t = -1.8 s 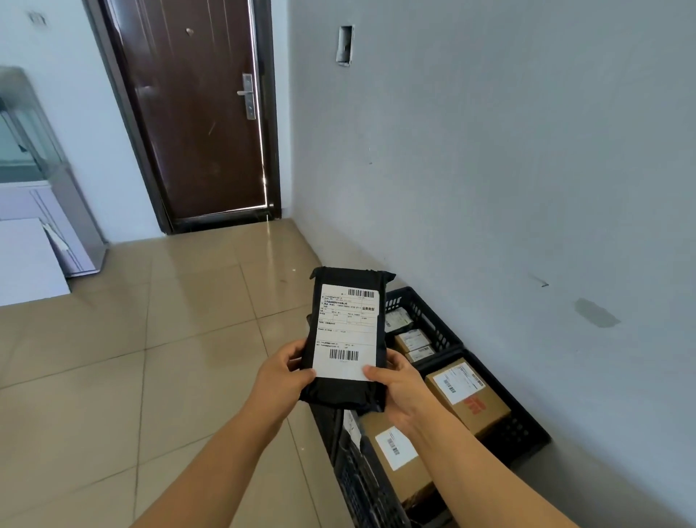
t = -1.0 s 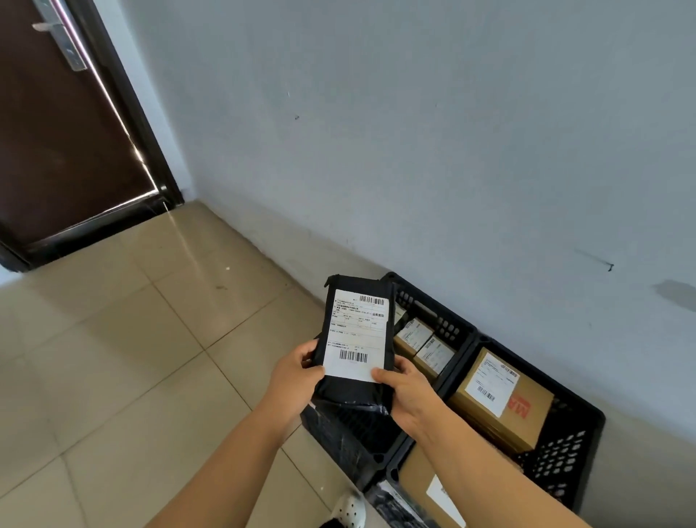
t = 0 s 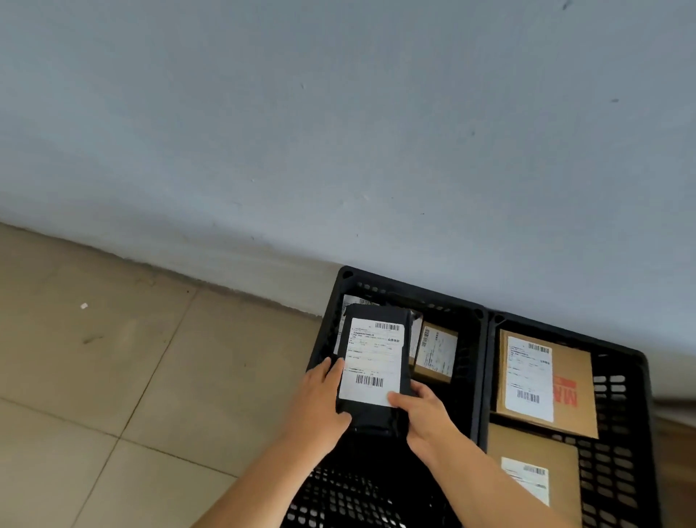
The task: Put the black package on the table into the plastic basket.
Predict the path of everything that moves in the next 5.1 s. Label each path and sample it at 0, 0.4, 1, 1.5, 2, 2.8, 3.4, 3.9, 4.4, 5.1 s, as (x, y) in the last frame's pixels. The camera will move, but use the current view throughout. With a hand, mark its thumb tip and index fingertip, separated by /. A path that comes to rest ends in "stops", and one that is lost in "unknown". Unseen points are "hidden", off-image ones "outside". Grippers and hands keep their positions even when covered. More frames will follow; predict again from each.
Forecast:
black package with white label: (373, 367) (366, 338) (358, 338) (359, 338) (364, 341) (364, 341) hidden hidden hidden hidden
left hand: (347, 406)/(337, 349) (340, 380)/(346, 334) (332, 362)/(339, 330) (335, 367)/(340, 333) (339, 375)/(349, 329) (678, 462)/(687, 424) unknown
right hand: (384, 402)/(394, 384) (368, 365)/(381, 348) (371, 350)/(387, 313) (371, 341)/(378, 303) (403, 389)/(408, 360) outside unknown

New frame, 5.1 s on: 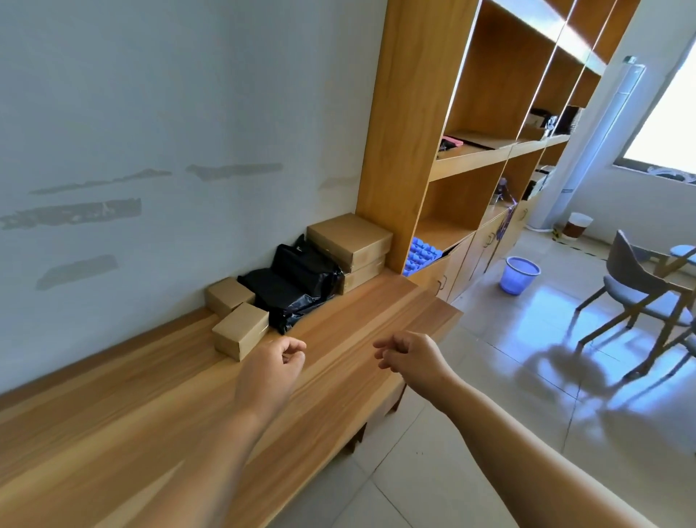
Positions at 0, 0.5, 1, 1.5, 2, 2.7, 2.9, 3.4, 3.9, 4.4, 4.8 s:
boxy black package with white label: (303, 270) (303, 270) (303, 270) (303, 270) (303, 270) (303, 270) (295, 268) (296, 268) (289, 227) (279, 186) (275, 176)
left hand: (298, 351)/(306, 346) (303, 296)/(309, 292) (308, 275)/(309, 272) (322, 256)/(300, 252) (320, 260)/(294, 260) (309, 276)/(302, 275) (302, 283)/(296, 281) (289, 287)/(283, 284) (276, 241)/(266, 241) (269, 189)/(264, 177) (257, 184)/(264, 170)
right hand: (385, 352)/(373, 346) (364, 293)/(356, 289) (355, 267)/(347, 264) (342, 248)/(334, 245) (335, 246)/(325, 245) (297, 264)/(305, 256) (298, 269)/(305, 258) (302, 264)/(308, 254) (304, 223)/(306, 220) (298, 194)/(292, 182) (299, 178)/(290, 175)

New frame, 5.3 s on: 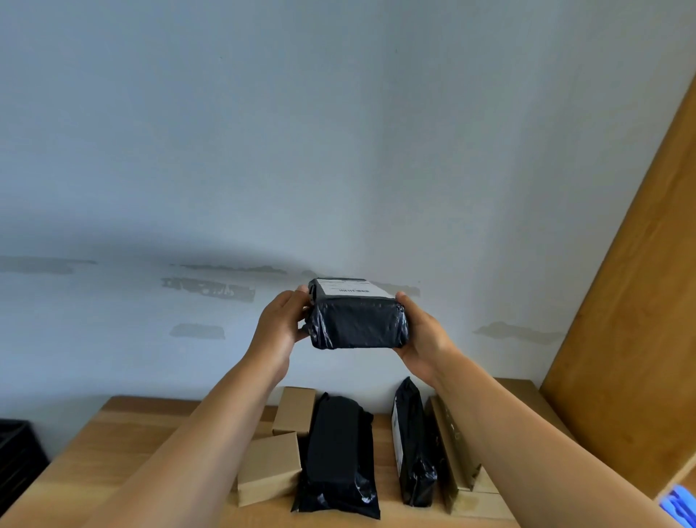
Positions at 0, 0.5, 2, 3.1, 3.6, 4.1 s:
boxy black package with white label: (357, 315) (346, 296) (198, 356) outside outside outside
left hand: (306, 288)/(312, 305) (317, 307)/(306, 282) (147, 423)/(137, 382) unknown
right hand: (394, 295)/(374, 302) (375, 311)/(367, 297) (220, 402)/(227, 364) outside outside outside

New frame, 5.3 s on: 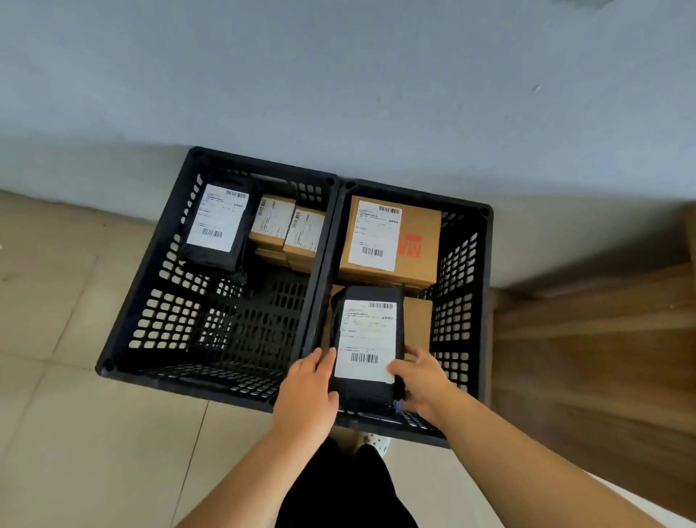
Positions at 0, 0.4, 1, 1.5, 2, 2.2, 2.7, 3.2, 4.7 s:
boxy black package with white label: (367, 347) (348, 335) (349, 334) (354, 331) (354, 331) (354, 331) (354, 331) hidden hidden
left hand: (334, 381)/(331, 338) (333, 379)/(337, 336) (331, 378)/(340, 340) (326, 371)/(334, 341) (443, 412)/(460, 388) (659, 512)/(670, 482) outside unknown
right hand: (384, 371)/(395, 349) (366, 368)/(370, 334) (368, 359)/(368, 334) (414, 380)/(410, 362) (533, 464)/(517, 427) outside/(689, 510) outside unknown

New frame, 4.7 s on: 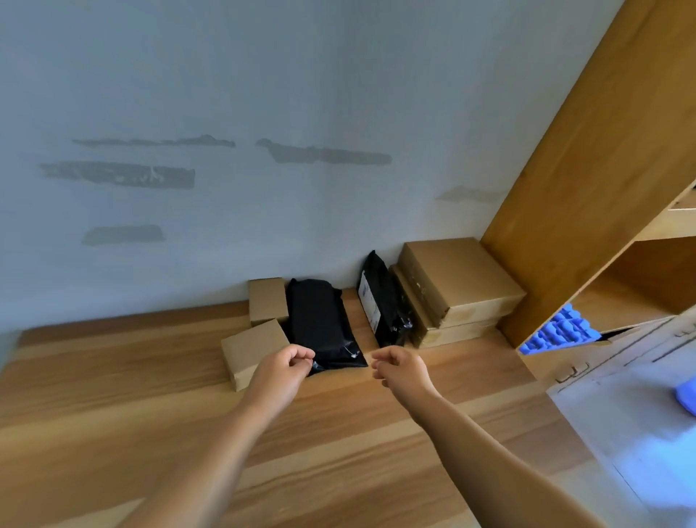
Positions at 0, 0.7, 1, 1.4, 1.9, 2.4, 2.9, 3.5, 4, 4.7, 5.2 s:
flat black package with white label: (382, 300) (380, 298) (380, 301) (362, 291) (331, 232) (323, 160) (305, 164) (314, 236) (312, 179) (328, 157) (321, 200)
left hand: (307, 360)/(317, 357) (332, 356)/(341, 345) (329, 358)/(337, 347) (327, 341)/(337, 330) (318, 275)/(306, 266) (310, 237)/(299, 224) (264, 205)/(244, 186) (286, 183)/(275, 129) (270, 174)/(224, 131) (312, 173)/(294, 147) (312, 216)/(302, 200)
right hand: (379, 362)/(372, 356) (380, 315)/(399, 294) (383, 316)/(400, 309) (384, 306)/(391, 300) (366, 263)/(360, 254) (358, 228)/(345, 197) (376, 168)/(394, 132) (339, 219)/(322, 184) (351, 175)/(348, 164) (383, 155)/(368, 149) (376, 199)/(358, 195)

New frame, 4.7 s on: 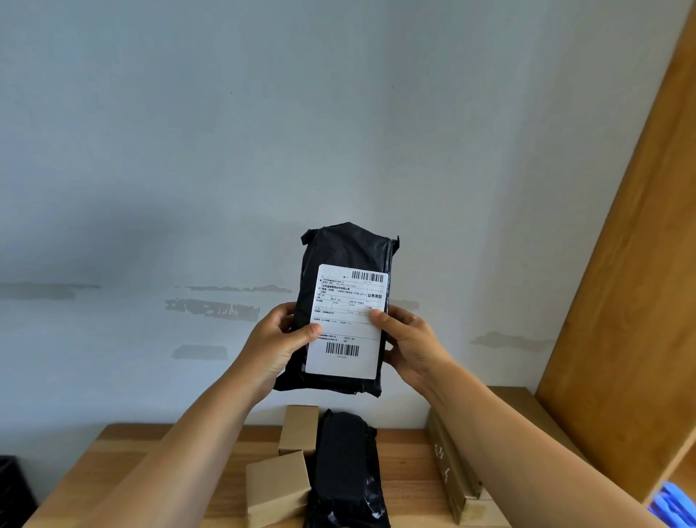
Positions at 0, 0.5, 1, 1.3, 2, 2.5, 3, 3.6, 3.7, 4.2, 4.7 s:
flat black package with white label: (344, 310) (345, 341) (275, 400) (124, 480) outside outside outside outside outside outside outside
left hand: (319, 326)/(311, 308) (319, 358)/(315, 344) (241, 424)/(237, 407) (72, 514)/(77, 484) unknown
right hand: (369, 317)/(365, 310) (372, 347)/(363, 342) (297, 413)/(292, 400) (166, 487)/(165, 464) outside outside outside outside outside outside outside

